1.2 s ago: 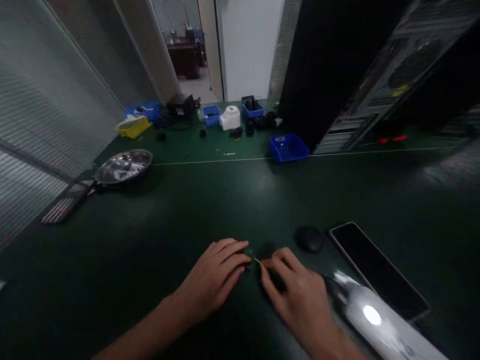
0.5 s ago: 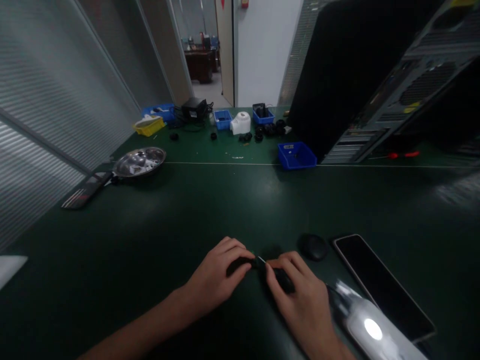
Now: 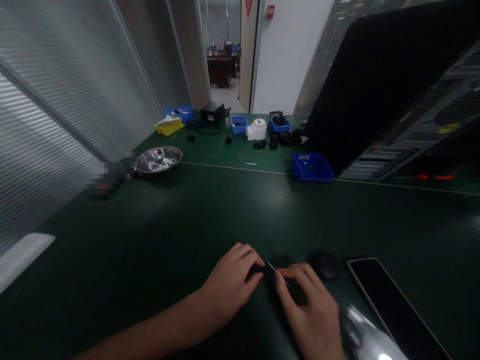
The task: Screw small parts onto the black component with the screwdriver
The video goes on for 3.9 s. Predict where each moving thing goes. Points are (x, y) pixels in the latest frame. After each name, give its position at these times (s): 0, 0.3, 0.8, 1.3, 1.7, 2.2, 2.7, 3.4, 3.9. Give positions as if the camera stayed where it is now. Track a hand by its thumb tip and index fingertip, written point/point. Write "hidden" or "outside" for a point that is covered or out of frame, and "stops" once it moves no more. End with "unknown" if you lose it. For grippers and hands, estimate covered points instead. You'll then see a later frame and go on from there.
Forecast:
small black component with green circuit board: (259, 268) (257, 267) (146, 197) (142, 198) (140, 198) (141, 198) stops
left hand: (263, 277)/(268, 271) (259, 276)/(266, 272) (146, 201)/(146, 196) (141, 203)/(139, 196) (139, 202)/(139, 195) (137, 201)/(137, 196) (137, 203)/(139, 199) (145, 199)/(141, 197) (146, 197)/(143, 194)

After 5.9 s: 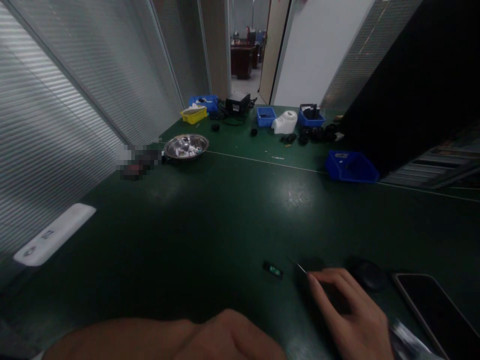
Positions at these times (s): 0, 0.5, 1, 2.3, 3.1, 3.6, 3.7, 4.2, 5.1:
small black-handled screwdriver: (325, 288) (327, 291) (327, 289) (311, 299) (311, 303) (318, 298) (320, 299) (324, 295) (322, 294)
small black component with green circuit board: (273, 270) (273, 270) (273, 270) (279, 277) (283, 280) (285, 276) (286, 275) (202, 195) (161, 183)
right hand: (312, 284)/(313, 281) (312, 284)/(313, 281) (311, 282)/(312, 280) (301, 292)/(296, 295) (301, 294)/(295, 295) (311, 290)/(304, 290) (314, 287)/(307, 288) stops

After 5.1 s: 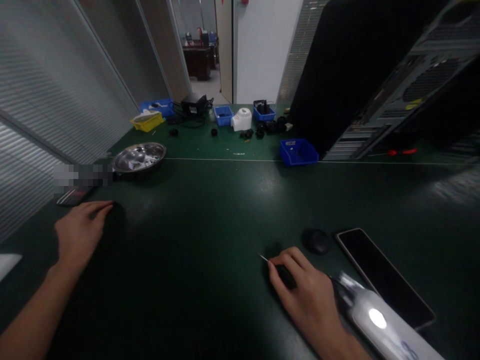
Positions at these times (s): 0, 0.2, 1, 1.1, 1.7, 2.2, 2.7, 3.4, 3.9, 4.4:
small black-handled screwdriver: (281, 271) (282, 273) (279, 274) (279, 274) (278, 278) (282, 272) (282, 273) (280, 274) (280, 271) (272, 276)
small black component with green circuit board: (113, 204) (114, 205) (250, 255) (248, 253) (254, 262) (254, 259) (217, 219) (119, 199) (119, 199) (245, 262)
left hand: (110, 208)/(111, 203) (111, 209)/(110, 206) (247, 258)/(252, 258) (246, 259)/(254, 253) (248, 267)/(265, 261) (249, 266)/(264, 260) (212, 226)/(219, 215) (113, 204)/(117, 199) (114, 203)/(112, 200) (240, 266)/(245, 271)
right hand: (274, 265)/(271, 268) (274, 265)/(271, 267) (271, 268)/(270, 271) (270, 268)/(269, 272) (268, 271)/(264, 272) (275, 263)/(274, 266) (277, 265)/(273, 269) (273, 266)/(271, 269) (272, 265)/(270, 267) (266, 271)/(264, 276)

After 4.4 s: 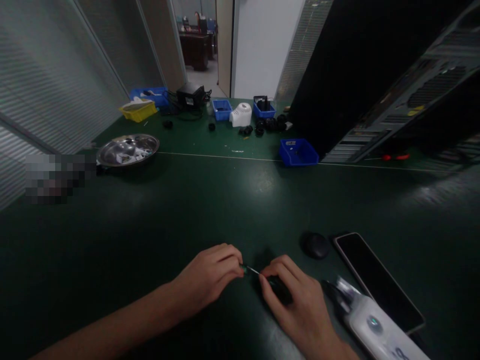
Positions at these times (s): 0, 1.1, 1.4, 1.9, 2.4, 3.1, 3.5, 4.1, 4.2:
small black-handled screwdriver: (272, 283) (274, 282) (276, 280) (283, 273) (282, 274) (282, 274) (277, 277) (277, 282) (277, 282)
small black component with green circuit board: (244, 268) (250, 269) (249, 272) (235, 254) (103, 202) (101, 203) (232, 254) (247, 264) (247, 264)
left hand: (239, 273)/(244, 277) (238, 280)/(261, 265) (240, 282)/(257, 269) (224, 256)/(237, 249) (98, 207)/(98, 200) (95, 208)/(92, 203) (221, 258)/(226, 255) (244, 268)/(254, 263) (244, 268)/(254, 263)
right hand: (266, 278)/(264, 282) (265, 275)/(261, 278) (269, 273)/(266, 275) (275, 265)/(274, 269) (273, 267)/(272, 269) (273, 268)/(272, 270) (269, 271)/(267, 274) (269, 275)/(268, 279) (269, 276)/(267, 280)

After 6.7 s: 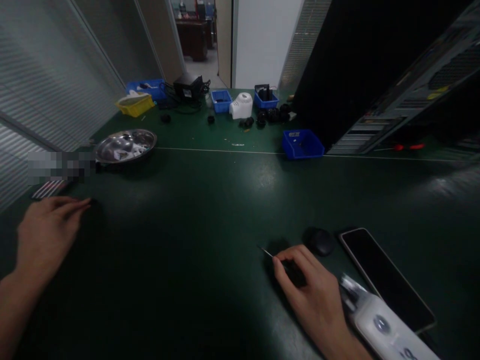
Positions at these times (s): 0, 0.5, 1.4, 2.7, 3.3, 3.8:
small black-handled screwdriver: (287, 267) (287, 268) (274, 280) (272, 269) (283, 274) (285, 270)
small black component with green circuit board: (91, 202) (87, 203) (248, 264) (251, 257) (259, 264) (218, 231)
left hand: (82, 209)/(87, 203) (78, 208)/(79, 204) (242, 269)/(255, 267) (243, 267)/(262, 255) (250, 273)/(264, 271) (209, 235)/(221, 227)
right hand: (278, 261)/(277, 264) (278, 261)/(277, 264) (267, 276)/(264, 279) (264, 263)/(261, 260) (277, 266)/(277, 269) (279, 264)/(278, 267)

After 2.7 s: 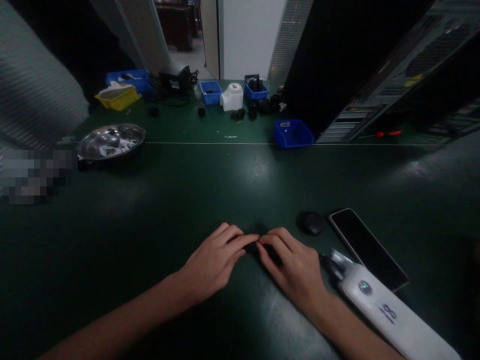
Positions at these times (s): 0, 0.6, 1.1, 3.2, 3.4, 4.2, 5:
small black-handled screwdriver: (270, 251) (280, 255) (282, 251) hidden hidden (249, 251) (251, 245)
small black component with green circuit board: (249, 242) (257, 248) (216, 220) (149, 218) (202, 232) (224, 246) (229, 240)
left hand: (242, 252)/(259, 239) (249, 256)/(262, 253) (207, 225)/(219, 217) (146, 226)/(147, 216) (196, 242)/(199, 235) (220, 252)/(231, 244) (223, 253)/(239, 236)
right hand: (262, 246)/(259, 244) (274, 248)/(274, 251) (276, 246)/(275, 249) unknown

